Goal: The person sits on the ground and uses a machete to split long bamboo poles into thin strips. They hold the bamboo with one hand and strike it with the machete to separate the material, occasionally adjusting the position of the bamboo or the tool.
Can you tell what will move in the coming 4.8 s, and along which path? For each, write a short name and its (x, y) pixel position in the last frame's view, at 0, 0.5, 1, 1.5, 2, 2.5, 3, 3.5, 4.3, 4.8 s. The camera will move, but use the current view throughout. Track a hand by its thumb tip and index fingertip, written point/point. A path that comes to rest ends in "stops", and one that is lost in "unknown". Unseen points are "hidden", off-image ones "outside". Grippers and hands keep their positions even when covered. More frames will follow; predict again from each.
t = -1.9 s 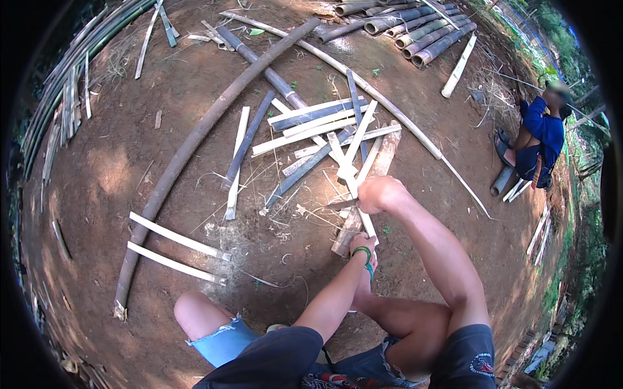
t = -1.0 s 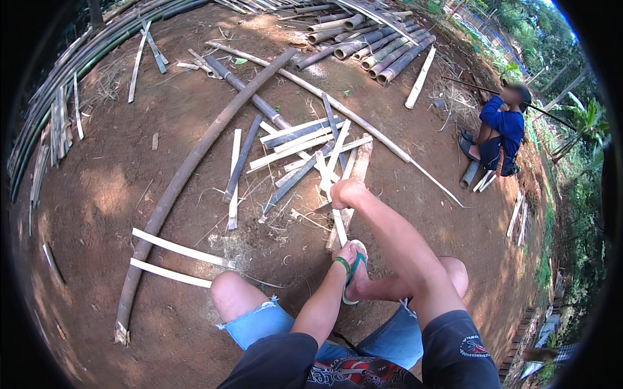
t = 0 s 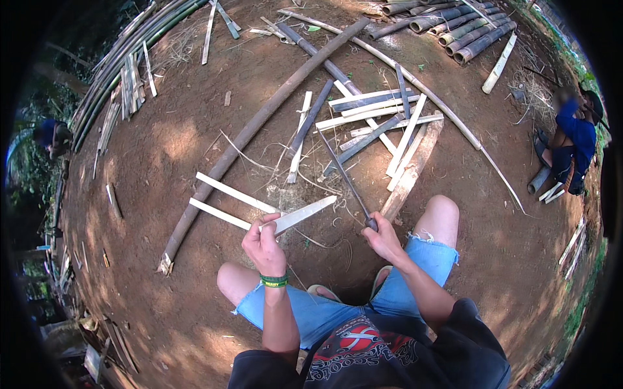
machete: (349, 182) (310, 200) (289, 200) (322, 193) (325, 201) (327, 203) (323, 219) (309, 195) (327, 226) (325, 224)
flat bamboo strip: (300, 215) (290, 188) (287, 197) (293, 190) (292, 178) (290, 178) (294, 198) (284, 204) (283, 210) (284, 212)
left hand: (268, 225)/(275, 217) (262, 182)/(267, 188) (258, 199)/(266, 205) (263, 192)/(271, 197) (272, 166)/(271, 175) (264, 164)/(268, 174) (252, 178)/(270, 189) (240, 192)/(254, 207) (246, 203)/(260, 214) (251, 204)/(265, 215)
right hand: (358, 227)/(366, 225) (329, 236)/(336, 248) (313, 223)/(322, 234) (329, 217)/(334, 229) (333, 217)/(339, 230) (336, 221)/(340, 242) (333, 233)/(339, 255) (329, 233)/(334, 247) (341, 237)/(346, 258) (341, 236)/(345, 258)

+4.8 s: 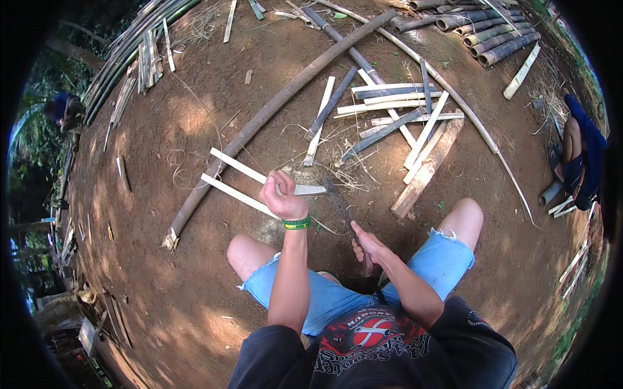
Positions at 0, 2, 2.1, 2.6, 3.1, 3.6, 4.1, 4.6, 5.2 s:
machete: (342, 209) (272, 193) (279, 189) (301, 194) (319, 207) (309, 207) (262, 183) (263, 179) (315, 167)
flat bamboo strip: (304, 190) (292, 199) (293, 200) (288, 201) (282, 198) (286, 195) (296, 192) (297, 190) (303, 193)
left hand: (270, 178)/(284, 192) (274, 222)/(270, 219) (274, 224)/(271, 220) (265, 221)/(264, 217) (257, 212)/(257, 211) (264, 210)/(265, 207) (279, 209)/(280, 204) (278, 210)/(280, 209) (290, 213)/(288, 204)
right hand: (356, 223)/(357, 246) (313, 232)/(325, 251) (315, 229)/(327, 248) (320, 215)/(334, 232) (335, 219)/(348, 234) (335, 227)/(344, 241) (317, 233)/(328, 261) (310, 225)/(318, 244) (314, 200)/(315, 220)

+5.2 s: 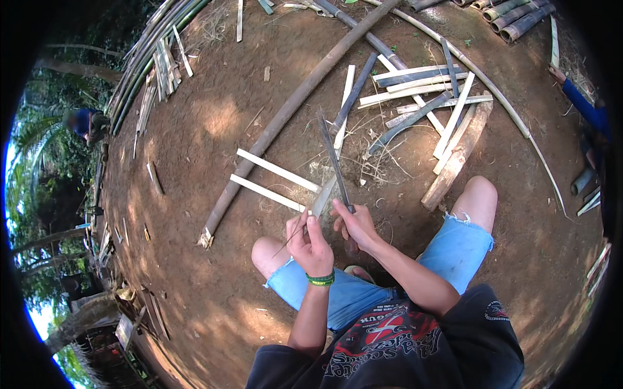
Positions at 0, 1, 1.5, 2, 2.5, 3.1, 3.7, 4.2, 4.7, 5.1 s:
machete: (336, 167) (353, 107) (326, 119) (305, 209) (325, 164) (327, 156) (317, 186) (318, 206) (335, 149) (339, 156)
flat bamboo strip: (322, 198) (318, 163) (320, 150) (336, 139) (354, 156) (351, 175) (344, 174) (337, 161) (347, 187) (350, 196)
left hand: (310, 219)/(308, 209) (329, 207)/(338, 210) (329, 186)/(338, 174) (342, 184)/(338, 167) (356, 205)/(356, 187) (350, 223)/(352, 206) (344, 214)/(346, 198) (340, 222)/(336, 203) (344, 238)/(344, 217) (345, 247)/(348, 227)
right hand: (336, 202)/(339, 220) (362, 183)/(367, 185) (377, 170)/(390, 163) (366, 209)/(382, 197) (380, 179)/(396, 174) (371, 194)/(387, 187) (372, 193)/(386, 190) (370, 207)/(385, 197) (381, 176)/(394, 175) (386, 159)/(398, 162)

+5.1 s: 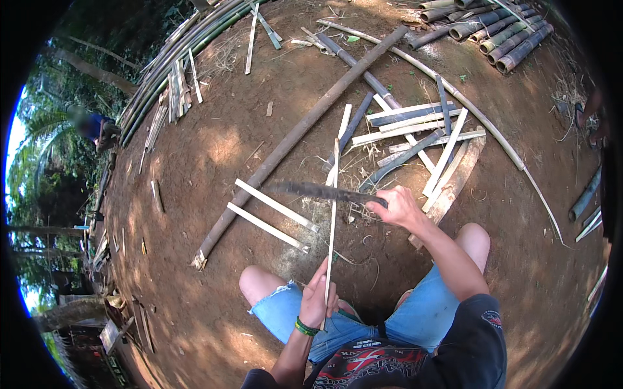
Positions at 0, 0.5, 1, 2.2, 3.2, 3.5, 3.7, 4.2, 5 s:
machete: (326, 193) (360, 140) (313, 188) (333, 161) (380, 132) (359, 137) (380, 129) (362, 129) (290, 248)
flat bamboo strip: (332, 230) (353, 238) (336, 203) (349, 214) (343, 232) (356, 230) (359, 219) (353, 208) (331, 214)
left hand: (323, 278)/(329, 260) (334, 275)/(357, 263) (330, 237)/(334, 228) (335, 251)/(339, 236) (324, 287)/(332, 273) (340, 269)/(342, 256) (325, 257)/(312, 242) (347, 232)/(352, 241) (324, 215)/(327, 198)
right hand: (370, 196)/(383, 200) (358, 194)/(365, 201) (355, 220)/(367, 219) (364, 206)/(381, 208) (389, 165)/(391, 184) (361, 202)/(370, 206) (366, 193)/(376, 198) (360, 198)/(368, 206) (342, 254)/(362, 242)

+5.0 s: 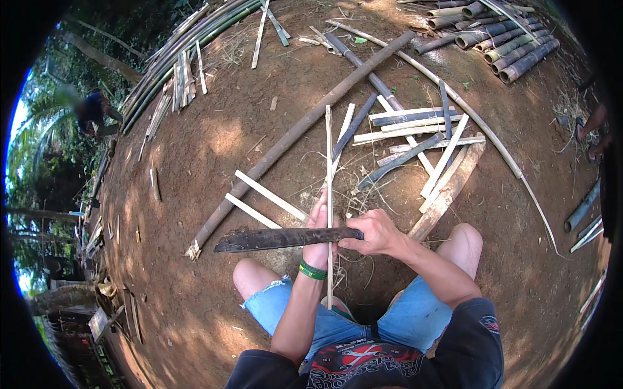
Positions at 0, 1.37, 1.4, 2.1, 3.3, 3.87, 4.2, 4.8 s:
machete: (287, 238) (292, 217) (296, 207) (334, 137) (359, 230) (355, 233) (369, 230) (335, 231)
flat bamboo strip: (330, 206) (321, 207) (323, 207) (332, 201) (329, 231) (326, 237) (326, 233) (314, 226)
left hand: (323, 206)/(327, 190) (319, 223)/(321, 213) (321, 223)/(322, 212) (311, 221)/(301, 190) (309, 254)/(315, 239) (302, 266)/(313, 252) (299, 261)/(306, 246) (289, 249)/(300, 246)
right hand: (339, 246)/(359, 236) (344, 236)/(356, 232) (343, 236)/(352, 230) (342, 210)/(343, 209) (369, 245)/(381, 263) (366, 246)/(378, 263) (378, 242)/(390, 260) (352, 250)/(358, 274)

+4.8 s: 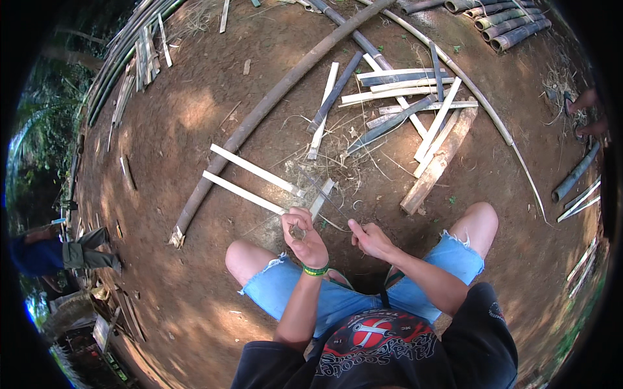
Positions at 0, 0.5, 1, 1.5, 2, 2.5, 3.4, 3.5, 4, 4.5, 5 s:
machete: (331, 201) (326, 197) (331, 201) (310, 200) (338, 196) (345, 198) (354, 152) (367, 139) (346, 141) (322, 145) (317, 145)
flat bamboo strip: (317, 204) (309, 198) (309, 195) (301, 191) (305, 184) (312, 193) (297, 220) (311, 219) (330, 170) (330, 177) (324, 185)
left hand: (293, 235)/(302, 228) (265, 220)/(281, 223) (266, 209)/(282, 214) (242, 204)/(261, 208) (260, 190)/(276, 194) (271, 206)/(286, 212) (213, 270)/(242, 259) (220, 292)/(259, 271) (325, 232)/(310, 206) (335, 239)/(323, 214) (333, 248)/(323, 224)
right hand: (352, 221)/(359, 245) (348, 214)/(356, 236) (354, 215)/(362, 236) (333, 215)/(341, 236) (353, 214)/(359, 236) (355, 214)/(362, 237) (341, 182)/(334, 196) (342, 164)/(340, 173) (342, 157)/(351, 163) (376, 174)/(381, 172) (376, 171)/(382, 166)

